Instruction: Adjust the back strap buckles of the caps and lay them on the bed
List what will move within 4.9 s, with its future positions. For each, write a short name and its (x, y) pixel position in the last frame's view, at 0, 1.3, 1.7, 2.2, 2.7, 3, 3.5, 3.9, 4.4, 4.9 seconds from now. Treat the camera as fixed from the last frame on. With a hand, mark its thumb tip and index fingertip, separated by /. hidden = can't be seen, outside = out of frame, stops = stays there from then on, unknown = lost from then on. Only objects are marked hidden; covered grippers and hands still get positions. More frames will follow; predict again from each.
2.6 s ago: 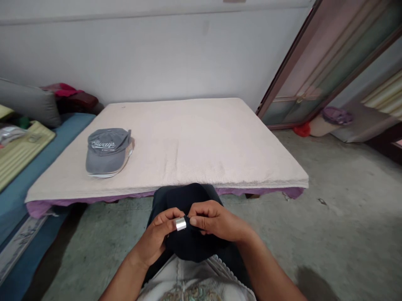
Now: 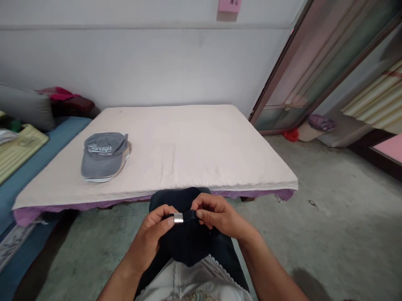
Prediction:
navy baseball cap: (187, 237) (122, 234) (148, 235) (183, 232) (185, 242) (181, 240) (185, 237) (186, 241) (188, 239) (188, 237)
left hand: (174, 216)/(176, 221) (151, 208)/(154, 213) (143, 205)/(138, 216) (164, 207)/(160, 220) (179, 214)/(176, 227) (177, 213)/(174, 225) (170, 208)/(176, 215) (180, 213)/(175, 226) (181, 219)/(180, 225) (184, 216)/(178, 224)
right hand: (195, 212)/(194, 213) (159, 217)/(155, 212) (179, 206)/(178, 197) (198, 196)/(194, 194) (184, 221)/(181, 212) (179, 221)/(175, 213) (188, 218)/(185, 212) (186, 222)/(182, 211) (192, 216)/(195, 218) (187, 220)/(186, 214)

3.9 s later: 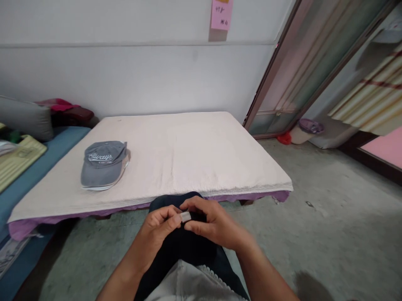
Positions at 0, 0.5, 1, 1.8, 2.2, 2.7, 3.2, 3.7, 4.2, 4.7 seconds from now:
navy baseball cap: (187, 237) (188, 235) (188, 235) (188, 235) (192, 234) (168, 210) (193, 184) (229, 127) (233, 131) (231, 132)
left hand: (180, 215)/(176, 228) (182, 221)/(181, 228) (185, 218)/(179, 227) (187, 217)/(184, 224) (178, 214)/(177, 215) (146, 172)/(143, 169) (169, 169)/(173, 165) (178, 169)/(176, 173) (179, 168)/(176, 172) (141, 185)/(141, 185)
right hand: (186, 224)/(182, 214) (192, 218)/(195, 220) (188, 222)/(186, 216) (193, 224)/(189, 213) (210, 200)/(206, 194) (219, 233)/(207, 222) (227, 195)/(221, 193) (241, 138)/(241, 139) (247, 140)/(247, 141) unknown

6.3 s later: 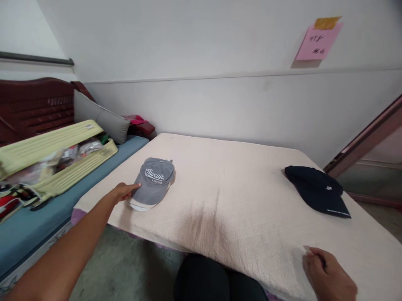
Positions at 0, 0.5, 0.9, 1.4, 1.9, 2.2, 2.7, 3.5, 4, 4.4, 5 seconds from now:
gray "Always" baseball cap: (154, 180) (168, 176) (227, 246) (233, 290) outside outside outside outside outside outside outside
left hand: (141, 185)/(131, 188) (155, 175)/(154, 175) (207, 247)/(209, 233) outside/(250, 293) outside outside outside outside outside outside outside
right hand: (310, 253)/(308, 250) (309, 251)/(308, 249) (302, 261)/(271, 256) outside outside outside outside outside outside outside outside

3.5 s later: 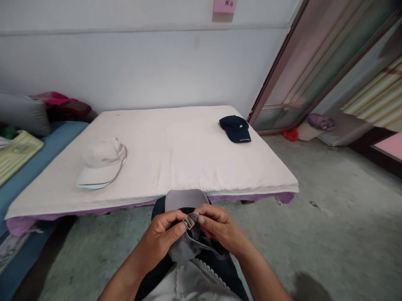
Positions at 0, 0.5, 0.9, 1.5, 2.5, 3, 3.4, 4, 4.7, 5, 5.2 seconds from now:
left hand: (188, 221)/(195, 224) (187, 225)/(188, 226) (188, 225)/(187, 227) (187, 223)/(185, 226) (185, 226)/(189, 229) (184, 227)/(188, 227) (183, 226)/(185, 226) (187, 225)/(182, 226) stops
right hand: (198, 217)/(195, 223) (197, 217)/(198, 226) (195, 219)/(197, 228) (192, 222)/(193, 228) (192, 225)/(183, 217) (190, 225)/(183, 217) (191, 222)/(190, 218) (189, 224)/(192, 228) (187, 224)/(191, 227) stops

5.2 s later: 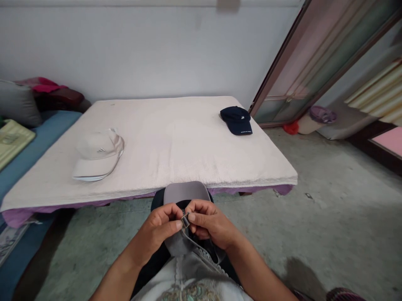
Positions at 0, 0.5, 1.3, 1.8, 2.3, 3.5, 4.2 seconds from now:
left hand: (183, 220)/(183, 221) (183, 217)/(180, 220) (182, 217)/(185, 217) (181, 215)/(176, 215) (182, 215)/(179, 217) (178, 212)/(180, 208) (181, 213)/(186, 208)
right hand: (188, 214)/(190, 218) (191, 216)/(189, 219) (190, 213)/(184, 207) (187, 215)/(188, 216) (184, 213)/(187, 216) (191, 210)/(185, 208) (189, 211)/(185, 204)

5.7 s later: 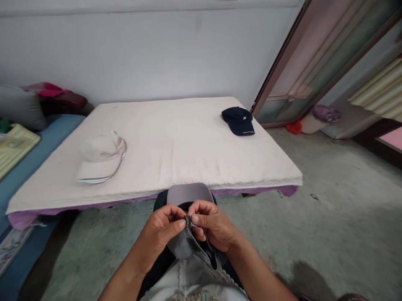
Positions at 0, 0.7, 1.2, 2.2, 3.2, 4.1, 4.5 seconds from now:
left hand: (187, 219)/(185, 219) (188, 221)/(187, 221) (187, 222)/(189, 219) (189, 224)/(191, 227) (188, 227)/(190, 227) (191, 224)/(188, 230) (179, 222)/(179, 224)
right hand: (192, 216)/(192, 216) (191, 220)/(193, 216) (190, 218)/(196, 223) (191, 211)/(194, 217) (192, 210)/(193, 219) (206, 214)/(211, 225) (215, 213)/(211, 224)

